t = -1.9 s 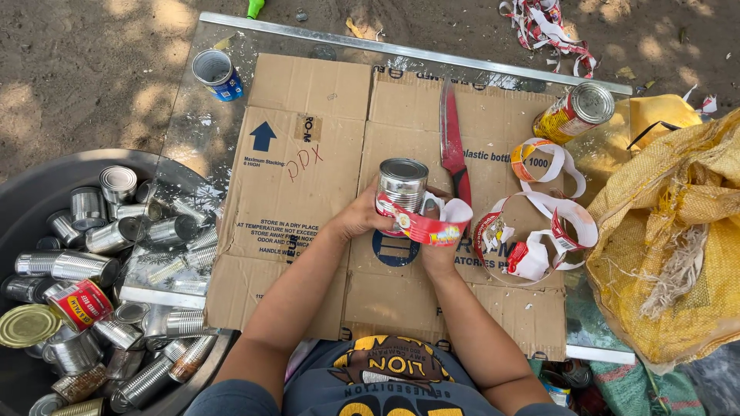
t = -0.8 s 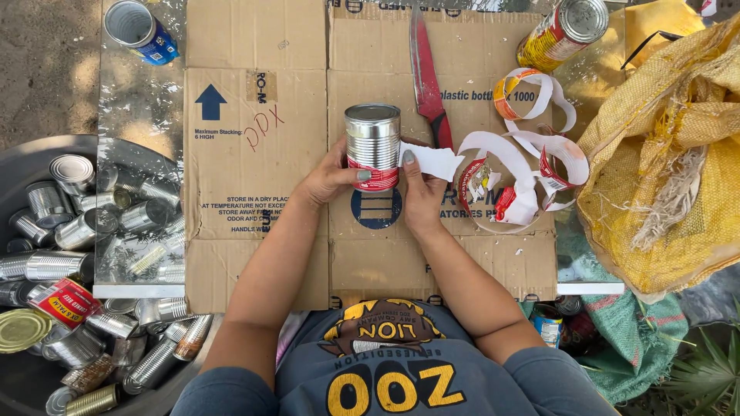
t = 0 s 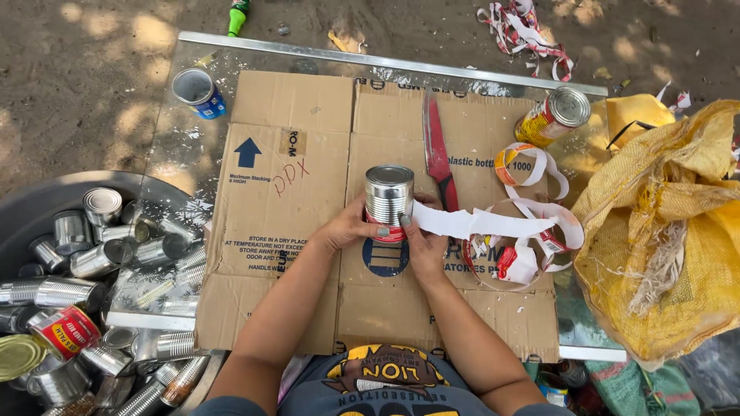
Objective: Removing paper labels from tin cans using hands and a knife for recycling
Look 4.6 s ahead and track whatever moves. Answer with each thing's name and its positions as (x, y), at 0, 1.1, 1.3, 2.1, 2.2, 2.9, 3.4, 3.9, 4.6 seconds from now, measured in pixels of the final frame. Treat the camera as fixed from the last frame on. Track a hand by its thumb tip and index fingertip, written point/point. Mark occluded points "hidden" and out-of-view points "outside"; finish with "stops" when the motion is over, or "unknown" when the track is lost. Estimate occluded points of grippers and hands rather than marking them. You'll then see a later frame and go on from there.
red and white paper label strip: (465, 223) (469, 231) (469, 228) (467, 232) (469, 231) (469, 227) (467, 236) stops
left hand: (388, 237)/(393, 193) (390, 240)/(395, 190) (390, 236)/(394, 194) (388, 236)/(394, 198) (389, 236)/(395, 198) (387, 231)/(394, 191) (387, 234)/(397, 197) (384, 226)/(393, 188) (379, 222)/(388, 182)
right hand: (401, 214)/(413, 201) (417, 206)/(416, 207) (409, 211)/(417, 208) (404, 215)/(414, 204) (416, 209)/(418, 199) (416, 210)/(417, 207) (405, 212)/(411, 211) (413, 209)/(413, 204) (416, 209)/(413, 203)

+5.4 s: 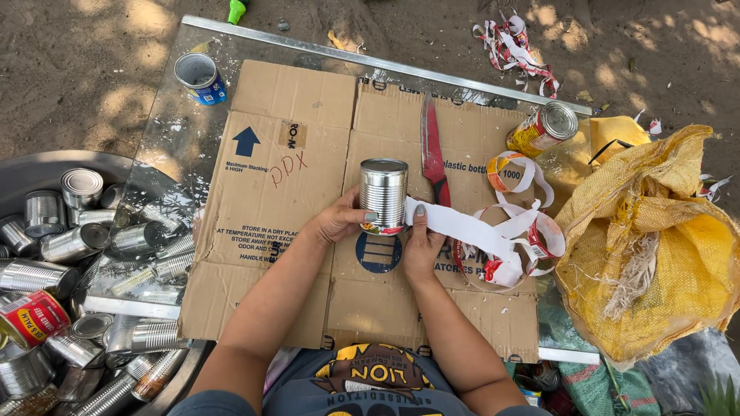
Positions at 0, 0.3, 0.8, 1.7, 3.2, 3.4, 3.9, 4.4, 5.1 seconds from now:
ribbed silver tin can: (383, 196) (379, 199) (381, 194) (372, 195) (370, 194) (370, 193) (372, 191) (369, 189) (377, 186)
red and white paper label strip: (465, 229) (462, 225) (460, 215) (452, 216) (453, 211) (454, 213) (453, 219) (454, 227) (436, 254)
left hand: (374, 222)/(384, 187) (378, 227)/(386, 190) (371, 216)/(381, 182) (368, 218)/(375, 190) (368, 216)/(372, 187) (368, 215)/(372, 187) (366, 208)/(373, 182) (368, 215)/(370, 176) (383, 219)/(383, 182)
right hand: (417, 212)/(417, 207) (405, 210)/(407, 202) (409, 212)/(407, 204) (391, 214)/(405, 202) (393, 212)/(414, 199) (397, 213)/(412, 202) (392, 210)/(408, 192) (381, 214)/(387, 200) (380, 220)/(410, 195)

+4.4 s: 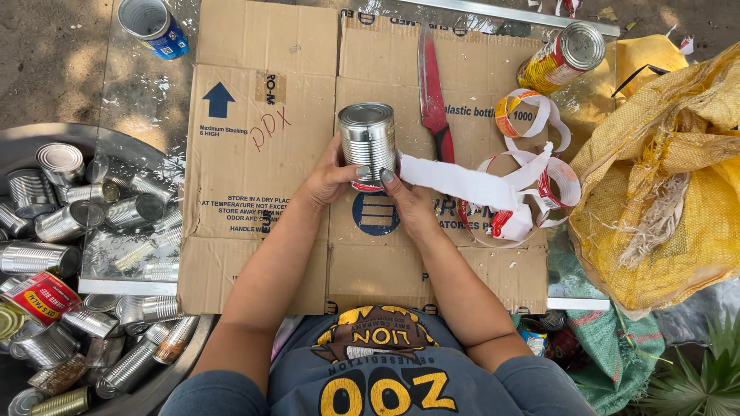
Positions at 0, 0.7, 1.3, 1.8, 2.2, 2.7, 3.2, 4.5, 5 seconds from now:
ribbed silver tin can: (368, 144) (376, 142) (381, 155) (372, 149) (372, 136) (374, 140) (383, 144) (381, 144) (367, 166)
red and white paper label strip: (465, 184) (443, 218) (461, 232) (438, 246) (420, 256) (429, 257) (434, 247) (445, 242) (445, 223)
left hand: (367, 176)/(368, 130) (386, 178)/(384, 135) (376, 184)/(390, 139) (370, 174)/(378, 130) (381, 173)/(383, 135) (384, 179)/(390, 136) (384, 184)/(391, 139) (378, 170)/(389, 132) (331, 181)/(389, 150)
right hand: (382, 173)/(390, 155) (380, 182)/(413, 152) (416, 160)/(416, 141) (400, 167)/(402, 142) (386, 177)/(399, 153) (401, 163)/(408, 151) (419, 158)/(424, 154) (433, 151)/(432, 148) (438, 149)/(438, 136)

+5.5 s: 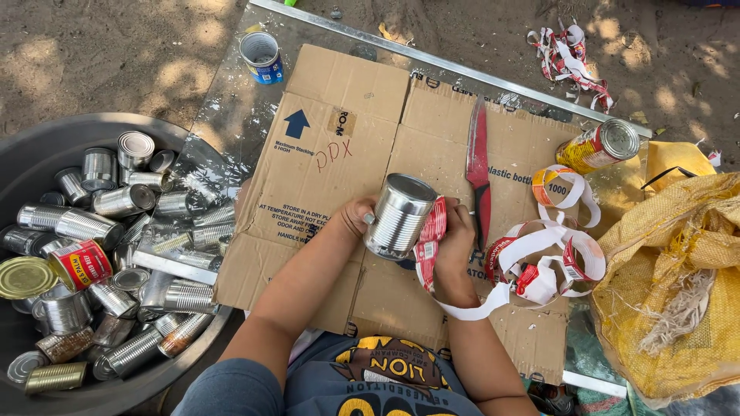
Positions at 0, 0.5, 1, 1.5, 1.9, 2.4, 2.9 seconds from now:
ribbed silver tin can: (399, 216) (386, 171) (406, 193) (377, 177) (407, 211) (397, 204) (384, 199)
red and white paper label strip: (437, 289) (464, 214) (472, 223) (481, 213) (493, 188) (433, 196) (553, 198)
left hand: (375, 221)/(407, 202) (363, 184)/(395, 154) (384, 203)/(409, 185) (360, 185)/(398, 158) (383, 219)/(411, 204) (372, 211)/(401, 195) (369, 205)/(399, 187)
right hand: (434, 210)/(428, 207) (482, 226)/(462, 175) (489, 203)/(481, 194) (540, 213)/(502, 177) (460, 212)/(472, 201) (420, 228)/(428, 196) (526, 223)/(568, 192)

